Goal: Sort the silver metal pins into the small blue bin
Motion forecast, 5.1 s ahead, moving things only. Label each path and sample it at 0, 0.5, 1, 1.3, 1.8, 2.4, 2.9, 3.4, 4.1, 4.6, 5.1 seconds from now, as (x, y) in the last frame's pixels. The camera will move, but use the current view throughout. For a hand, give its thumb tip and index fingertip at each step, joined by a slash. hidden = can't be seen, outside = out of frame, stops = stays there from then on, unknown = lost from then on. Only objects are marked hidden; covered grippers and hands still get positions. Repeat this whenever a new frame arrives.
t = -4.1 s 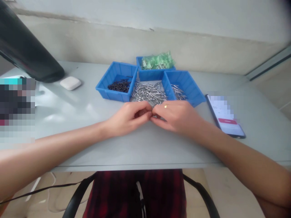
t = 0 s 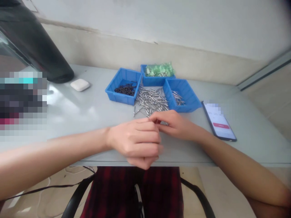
silver metal pin: hidden (173, 85) (174, 93) (174, 93) hidden hidden hidden hidden hidden hidden hidden
left hand: (152, 154)/(152, 157) (154, 124)/(162, 121) (152, 125)/(155, 124) (151, 121)/(153, 122) (152, 114)/(156, 114) (153, 114)/(159, 114) (153, 114)/(159, 115) (156, 115)/(160, 111) (155, 113)/(157, 112) stops
right hand: (151, 127)/(149, 129) (181, 87)/(179, 89) (178, 94)/(181, 98) (176, 94)/(178, 97) (160, 113)/(157, 112) (160, 114)/(157, 114) stops

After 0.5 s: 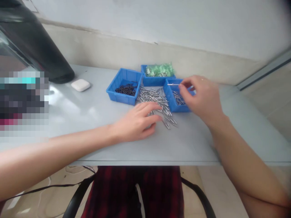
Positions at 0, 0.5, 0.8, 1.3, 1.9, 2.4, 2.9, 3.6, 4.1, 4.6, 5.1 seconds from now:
silver metal pin: (174, 85) (175, 93) (175, 93) hidden hidden hidden hidden hidden hidden hidden hidden
left hand: (155, 124)/(163, 121) (153, 125)/(156, 123) (152, 121)/(154, 122) (153, 114)/(157, 114) (154, 114)/(160, 114) (154, 114)/(161, 115) (157, 115)/(161, 111) (156, 113)/(158, 112) (155, 113)/(157, 112) (156, 114)/(158, 112) (155, 117)/(157, 115)
right hand: (181, 87)/(180, 89) (179, 94)/(181, 98) (176, 94)/(178, 97) (161, 113)/(158, 112) (161, 114)/(158, 114) (160, 115)/(159, 116) (160, 115)/(159, 115) (161, 112)/(159, 114) (161, 113)/(160, 114) (161, 114)/(160, 115) (160, 116)/(162, 117)

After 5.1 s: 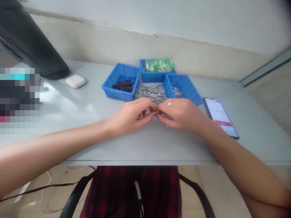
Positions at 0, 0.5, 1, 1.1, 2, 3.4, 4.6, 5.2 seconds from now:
silver metal pin: (156, 112) (156, 115) (149, 129) (144, 133) (132, 136) hidden (153, 111) (152, 113)
left hand: (152, 115)/(155, 113) (152, 118)/(152, 118) (151, 121)/(151, 121) (150, 121)/(151, 122) (151, 112)/(147, 115) (154, 104)/(151, 110) (155, 115)/(147, 118) (151, 117)/(146, 120)
right hand: (158, 113)/(160, 115) (157, 116)/(161, 118) (158, 115)/(163, 119) (158, 115)/(163, 118) (159, 113)/(153, 111) (151, 123)/(149, 118) (159, 112)/(158, 112) (158, 113)/(157, 113)

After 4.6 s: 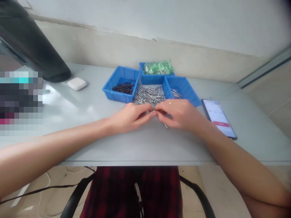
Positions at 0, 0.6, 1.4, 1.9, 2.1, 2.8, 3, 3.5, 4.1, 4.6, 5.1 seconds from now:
silver metal pin: (152, 112) (151, 114) (149, 118) (149, 119) (148, 120) stops
left hand: (154, 116)/(147, 119) (151, 118)/(145, 121) (150, 120)/(146, 123) (149, 121)/(146, 124) (149, 122)/(145, 124) stops
right hand: (158, 113)/(157, 113) (157, 114)/(156, 114) (156, 117)/(157, 117) (156, 118)/(156, 119) (155, 118)/(157, 120) (155, 119)/(157, 120) stops

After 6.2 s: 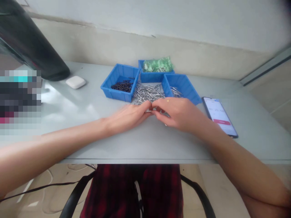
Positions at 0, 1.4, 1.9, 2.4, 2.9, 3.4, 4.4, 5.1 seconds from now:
silver metal pin: (150, 111) (153, 105) (153, 106) (153, 106) (154, 105) (153, 108) (151, 112) (150, 113)
left hand: (150, 114)/(146, 114) (153, 106)/(149, 108) (152, 108)/(146, 112) (151, 111)/(150, 113) (151, 110)/(150, 113) (151, 111)/(149, 114) (151, 116)/(148, 119) (149, 119)/(146, 121)
right hand: (157, 112)/(155, 111) (157, 110)/(156, 112) (158, 111)/(149, 103) (157, 111)/(147, 102) (158, 107)/(155, 103) (158, 110)/(153, 107) (157, 111)/(152, 107) (156, 113)/(152, 109)

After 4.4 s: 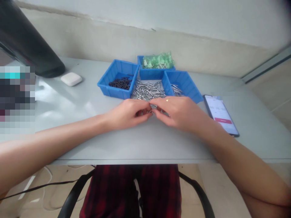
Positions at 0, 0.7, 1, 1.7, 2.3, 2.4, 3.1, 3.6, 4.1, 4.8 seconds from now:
silver metal pin: (151, 111) (150, 112) (150, 112) (152, 102) (146, 102) (146, 102) (152, 109) (154, 105) (153, 103) (156, 99)
left hand: (151, 115)/(147, 117) (148, 118)/(146, 120) (148, 118)/(146, 120) (151, 102)/(149, 105) (152, 105)/(150, 106) (152, 105)/(150, 105) (152, 113)/(153, 114) (151, 110)/(148, 112) (151, 103)/(148, 106) (151, 104)/(149, 106)
right hand: (157, 110)/(151, 106) (156, 111)/(151, 108) (156, 112)/(151, 108) (156, 108)/(154, 109) (159, 105)/(154, 105) (159, 106)/(154, 106) (162, 112)/(145, 107) (159, 106)/(154, 104) (159, 109)/(155, 109) (161, 102)/(157, 100)

